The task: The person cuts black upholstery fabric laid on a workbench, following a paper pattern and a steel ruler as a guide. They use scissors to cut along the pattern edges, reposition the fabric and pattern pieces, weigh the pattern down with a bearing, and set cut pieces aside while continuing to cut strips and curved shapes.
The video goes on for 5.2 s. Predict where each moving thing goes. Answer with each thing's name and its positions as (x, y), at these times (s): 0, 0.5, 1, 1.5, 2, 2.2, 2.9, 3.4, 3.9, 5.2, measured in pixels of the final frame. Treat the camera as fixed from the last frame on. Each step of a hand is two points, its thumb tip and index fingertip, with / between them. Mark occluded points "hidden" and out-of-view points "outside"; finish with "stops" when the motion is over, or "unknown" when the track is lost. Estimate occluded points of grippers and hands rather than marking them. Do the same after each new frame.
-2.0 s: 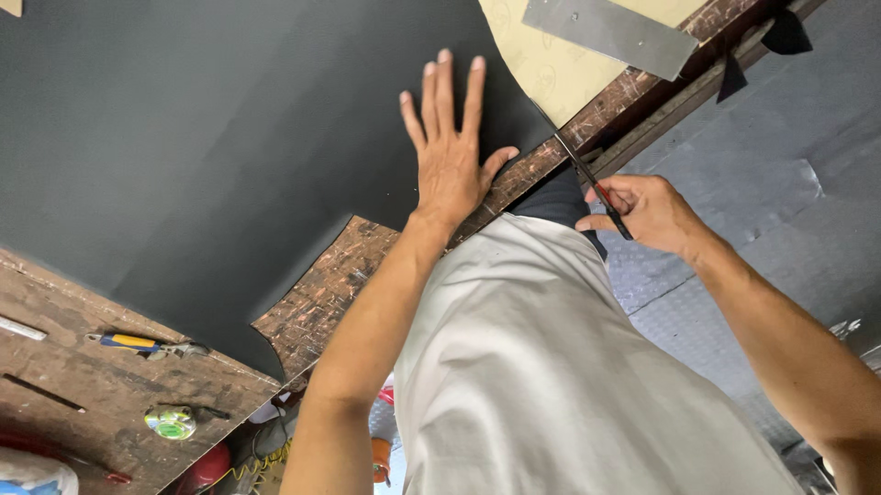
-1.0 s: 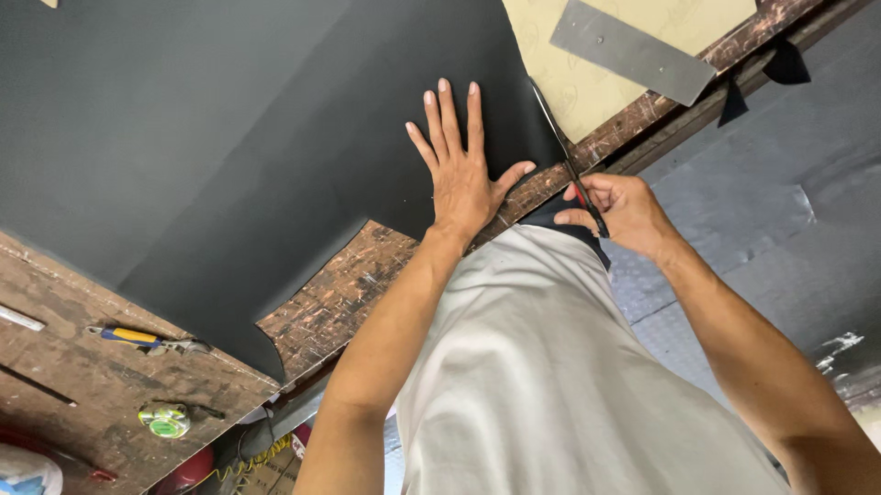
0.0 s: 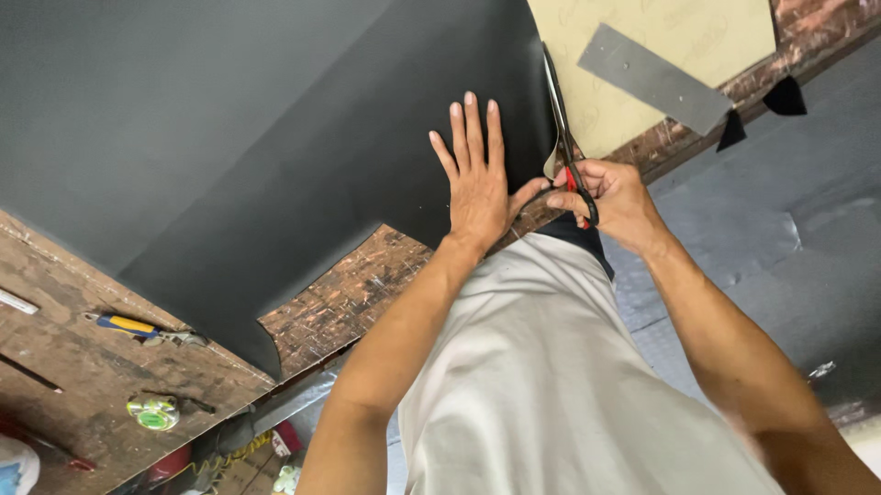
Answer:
scissors with red and black handles: (566, 143) (565, 104) (546, 89) (562, 96) (559, 95) (553, 95) (557, 96) (561, 96) (555, 96) (550, 92)
left hand: (548, 183)/(488, 106) (549, 181)/(487, 106) (545, 187)/(484, 110) (546, 189)/(480, 111) (541, 189)/(476, 112) (537, 188)/(473, 112) (541, 189)/(478, 114) (544, 190)/(482, 112) (541, 191)/(477, 114) (530, 133)/(491, 81)
right hand: (550, 198)/(556, 184) (554, 163)/(557, 148) (544, 156)/(557, 141) (548, 159)/(560, 146) (543, 162)/(560, 154) (534, 164)/(562, 152) (539, 166)/(562, 154) (544, 164)/(563, 152) (539, 164)/(562, 155) (548, 158)/(559, 144)

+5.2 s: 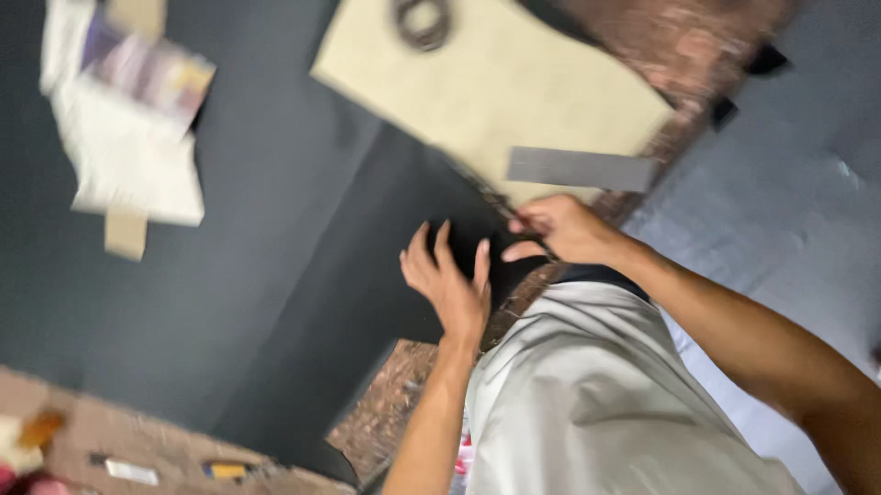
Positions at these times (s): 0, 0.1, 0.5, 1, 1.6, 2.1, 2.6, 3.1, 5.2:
scissors with red and black handles: (493, 201) (496, 200) (487, 191) (459, 175) (424, 165) (399, 150) (370, 136) (401, 130) outside
long beige-backed pattern panel: (498, 89) (498, 89) (498, 89) (498, 89) (498, 89) (498, 89) (498, 89) (498, 89) (459, 90)
left hand: (486, 242)/(439, 219) (472, 221)/(413, 202) (484, 209)/(395, 183) (480, 209)/(391, 187) (476, 214)/(388, 190) (474, 211)/(385, 190) (476, 209)/(386, 191) (479, 212)/(386, 192) outside
right hand: (509, 253)/(516, 235) (515, 259)/(523, 238) (510, 247)/(518, 227) (492, 229)/(495, 210) (461, 215)/(468, 200) (438, 202)/(447, 185) (408, 185)/(418, 169) (439, 185)/(448, 158) outside

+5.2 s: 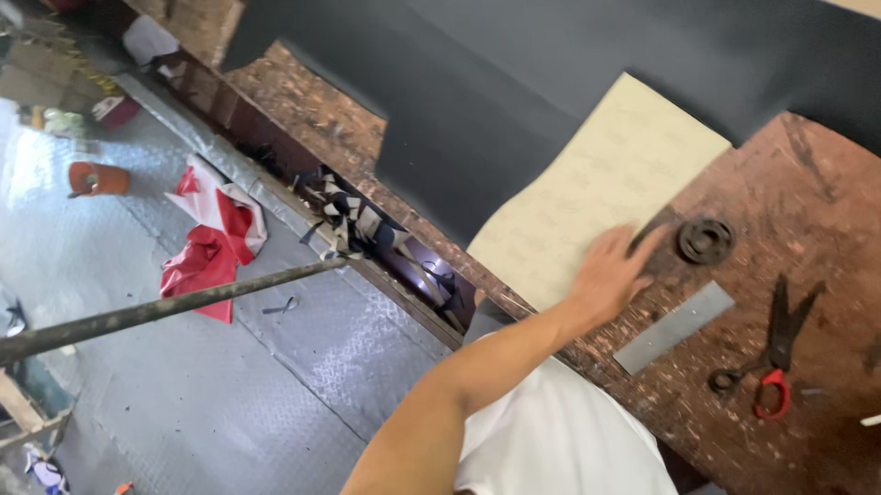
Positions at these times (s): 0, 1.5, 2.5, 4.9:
long beige-backed pattern panel: (592, 193) (510, 177) (519, 169) (497, 184)
white marking pencil: (871, 419) (507, 287) (529, 305) outside
left hand: (648, 286)/(657, 231) (492, 271)/(515, 240) (491, 272)/(516, 234) (511, 243)/(503, 260)
right hand: (858, 370)/(872, 365) (503, 285)/(505, 269) (525, 299)/(525, 287) unknown

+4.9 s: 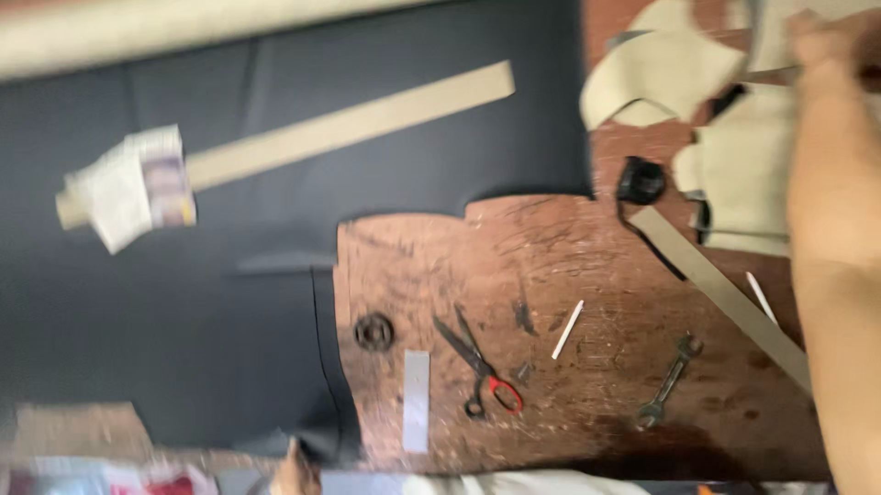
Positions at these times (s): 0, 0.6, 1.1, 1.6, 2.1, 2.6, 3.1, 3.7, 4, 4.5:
long beige-backed pattern panel: (268, 364) (294, 361) (308, 358) (301, 362) (315, 353) (307, 376) (324, 384) (310, 303) (377, 399) (710, 373)
black fabric panel: (330, 364) (330, 364) (324, 363) (322, 351) (331, 349) (310, 389) (303, 306) (304, 293) (349, 375) (623, 332)
rounded beige fabric piece: hidden hidden (428, 273) (379, 338) (373, 349) (283, 349) (286, 355) hidden hidden hidden
left hand: (289, 417)/(302, 428) (303, 448)/(293, 454) (247, 434)/(248, 425) (252, 365)/(260, 358) (289, 378)/(279, 365) (288, 460)/(297, 443) (292, 412)/(306, 411) (293, 350)/(301, 316) (365, 423)/(366, 393) (634, 414)/(622, 355)

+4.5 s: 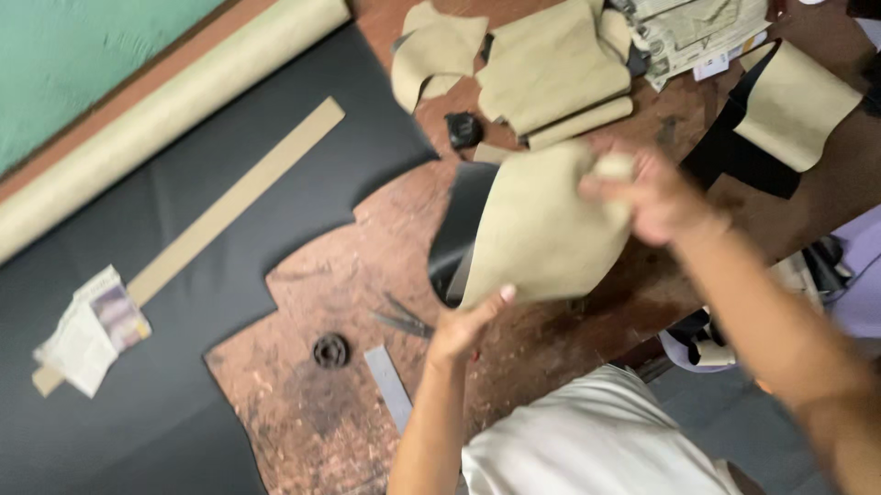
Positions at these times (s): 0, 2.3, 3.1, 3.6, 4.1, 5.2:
long beige-backed pattern panel: (537, 227) (529, 91) (529, 91) (529, 91) (537, 97) (589, 145)
black fabric panel: (468, 234) hidden (486, 119) (484, 104) (482, 91) (577, 135)
crescent-shaped beige fabric piece: (434, 58) (451, 142) (405, 247) (386, 267) stops
left hand: (507, 289)/(487, 255) (669, 299)/(666, 247) (394, 268)/(394, 267) (373, 292)/(357, 288) (511, 115)/(484, 98) (597, 199)/(603, 189)
right hand: (588, 186)/(580, 159) (475, 157)/(453, 130) (436, 223)/(422, 216) unknown

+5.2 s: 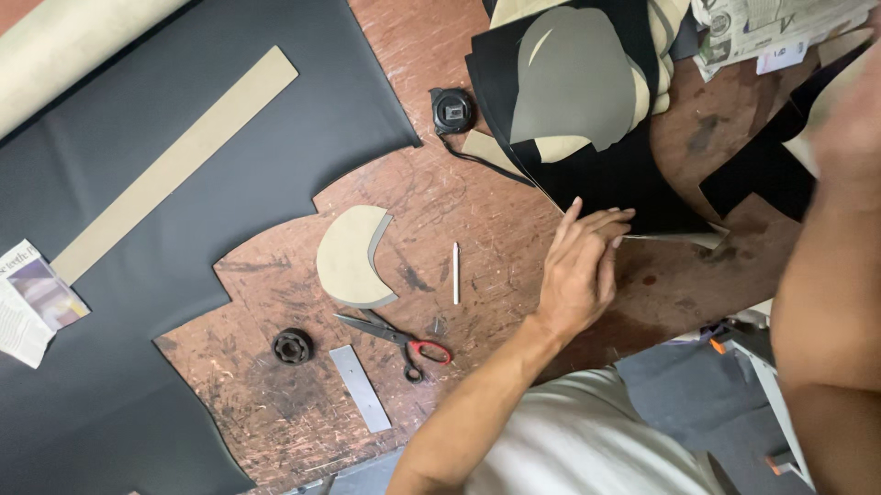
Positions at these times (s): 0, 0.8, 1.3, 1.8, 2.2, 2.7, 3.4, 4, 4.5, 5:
long beige-backed pattern panel: (619, 179) (567, 63) (551, 66) (582, 57) (567, 70) (561, 63) (561, 63) hidden hidden hidden
crescent-shaped beige fabric piece: (351, 256) (351, 256) (351, 256) (351, 256) (351, 256) (351, 256) (378, 217) (404, 232) stops
newspaper pattern: (34, 302) (34, 302) (34, 302) (34, 302) (34, 302) (34, 302) hidden hidden (36, 345) (182, 443)
left hand: (613, 237)/(624, 230) (502, 54)/(493, 40) (525, 95)/(513, 97) (504, 28)/(500, 22) (504, 96)/(512, 113) (503, 127)/(504, 133) (357, 256)/(332, 240) (234, 378)/(215, 371) (66, 340)/(25, 335) (219, 464)/(197, 447)
right hand: (810, 39)/outside (622, 137)/(594, 86) (609, 87)/(575, 76) unknown

